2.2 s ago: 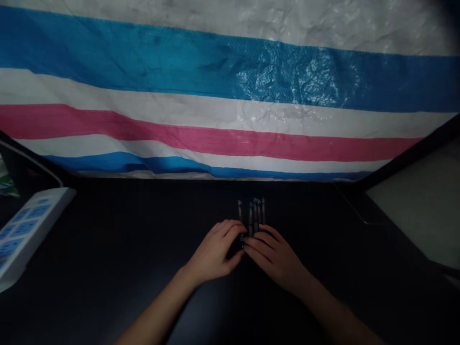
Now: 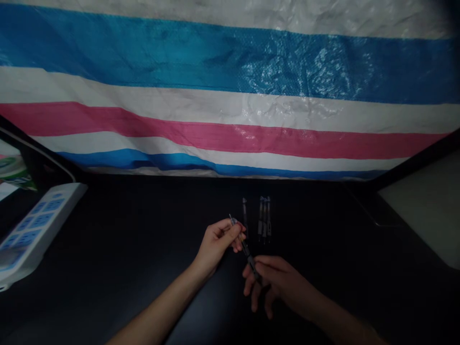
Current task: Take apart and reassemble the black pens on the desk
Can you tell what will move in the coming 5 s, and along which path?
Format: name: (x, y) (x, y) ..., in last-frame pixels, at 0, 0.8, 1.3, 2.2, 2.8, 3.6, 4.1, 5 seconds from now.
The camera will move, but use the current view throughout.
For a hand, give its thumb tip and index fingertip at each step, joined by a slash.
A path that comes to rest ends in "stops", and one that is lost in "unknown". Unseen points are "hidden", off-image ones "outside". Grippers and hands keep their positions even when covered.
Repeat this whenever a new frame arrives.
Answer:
black pen with clear barrel: (245, 249) (243, 248) (235, 241) (244, 250) stops
left hand: (243, 225)/(245, 231) (242, 222)/(244, 227) (221, 207)/(226, 211) (243, 224)/(244, 228) (241, 226)/(244, 228) (236, 229)/(240, 233) stops
right hand: (252, 262)/(247, 274) (252, 264)/(246, 273) (248, 286)/(256, 278) (251, 268)/(257, 274) (253, 258)/(251, 276) (256, 256)/(255, 278) (253, 261)/(247, 283) (259, 260)/(260, 286)

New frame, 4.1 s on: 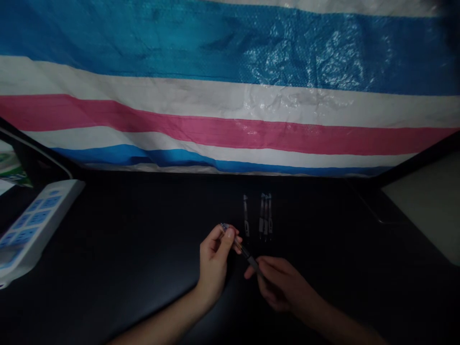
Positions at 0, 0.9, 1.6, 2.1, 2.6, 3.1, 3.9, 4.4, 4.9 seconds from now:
black pen with clear barrel: (243, 250) (246, 250) (241, 246) (241, 244) (239, 240) (235, 232) (242, 217) stops
black pen with clear barrel: (262, 216) (262, 216) (262, 216) (262, 216) (262, 216) (262, 216) (262, 216) (264, 219) (280, 232)
left hand: (235, 228)/(238, 234) (235, 228)/(240, 233) (245, 229)/(238, 204) (244, 226)/(236, 204) (242, 224)/(232, 204) (236, 216)/(226, 197) (253, 246)/(258, 231) (251, 244)/(256, 229) (242, 225)/(244, 215)
right hand: (254, 262)/(248, 282) (260, 261)/(261, 287) (260, 252)/(250, 266) (260, 252)/(250, 270) (258, 254)/(249, 272) (257, 254)/(250, 272) (266, 243)/(253, 231) (262, 241)/(254, 238) (312, 233)/(307, 229)

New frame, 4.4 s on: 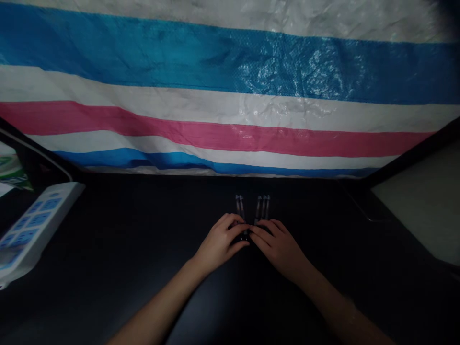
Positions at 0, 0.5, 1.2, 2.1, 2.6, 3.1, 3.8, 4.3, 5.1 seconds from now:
black pen with clear barrel: (257, 214) (272, 223) (241, 242) (243, 244) (241, 243) (240, 244) (239, 245) stops
left hand: (248, 241)/(252, 227) (238, 223)/(240, 214) (231, 215)/(237, 221) (234, 216)/(239, 225) (232, 214)/(238, 223) (230, 211)/(235, 220) (232, 213)/(236, 222) (230, 210)/(233, 219) (225, 208)/(229, 218)
right hand: (258, 238)/(250, 236) (303, 228)/(298, 225) (250, 257)/(238, 270) (244, 265)/(255, 278) (245, 268)/(254, 268) (249, 256)/(247, 268) (249, 264)/(246, 262) (247, 287)/(253, 279) (246, 283)/(253, 276)

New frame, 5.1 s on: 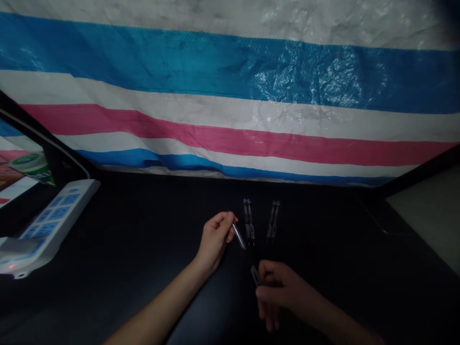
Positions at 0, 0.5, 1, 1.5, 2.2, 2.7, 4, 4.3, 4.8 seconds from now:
black pen with clear barrel: (245, 249) (250, 261) (249, 251) (249, 254) (252, 253) (255, 247) (246, 247) stops
left hand: (234, 213)/(238, 222) (242, 222)/(245, 233) (240, 219)/(243, 229) (239, 220)/(241, 230) (238, 221)/(243, 229) (249, 233)/(252, 220) (247, 226)/(241, 209) (246, 225)/(239, 208) (246, 225)/(239, 205)
right hand: (253, 291)/(261, 283) (260, 264)/(251, 283) (253, 273)/(260, 277) (257, 267)/(256, 277) (264, 264)/(269, 297) (261, 260)/(254, 290) (262, 255)/(255, 269) stops

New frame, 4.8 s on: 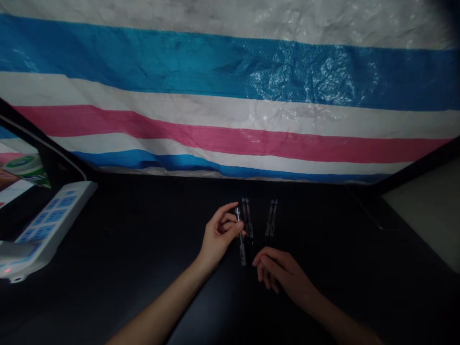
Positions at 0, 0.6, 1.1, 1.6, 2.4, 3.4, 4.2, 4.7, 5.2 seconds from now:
black pen with clear barrel: (241, 241) (239, 235) (238, 221) (233, 220) stops
black pen with clear barrel: (269, 219) (269, 219) (269, 219) (269, 219) (269, 219) (276, 235) (248, 262) (252, 264) (249, 261)
left hand: (244, 223)/(237, 203) (241, 220)/(235, 201) (237, 220)/(236, 203) (242, 246)/(251, 213) (249, 241)/(255, 225) (243, 241)/(253, 256) (226, 251)/(231, 275) (226, 252)/(229, 279) (222, 251)/(231, 279)
right hand: (258, 255)/(253, 267) (257, 257)/(252, 269) (259, 259)/(255, 265) (275, 241)/(264, 236) (268, 243)/(258, 236) (309, 237)/(308, 239) (269, 263)/(266, 280) (275, 270)/(267, 269) (279, 264)/(282, 283)

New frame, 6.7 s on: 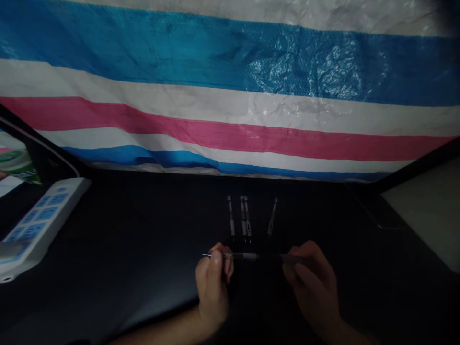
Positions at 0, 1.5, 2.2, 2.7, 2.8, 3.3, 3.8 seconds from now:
black pen with clear barrel: (252, 256) (247, 260) (247, 259) (246, 259) (246, 260) (243, 248) (236, 235)
left hand: (216, 247)/(226, 273) (217, 248)/(226, 276) (217, 244)/(225, 271) (217, 242)/(221, 272) (218, 242)/(221, 271) (227, 234)/(236, 245) (236, 220)/(226, 195)
right hand: (293, 260)/(297, 264) (274, 271)/(269, 267) (272, 269)/(265, 278) (265, 271)/(261, 264) (265, 273)/(260, 275) (263, 263)/(264, 284) (261, 257)/(252, 256)

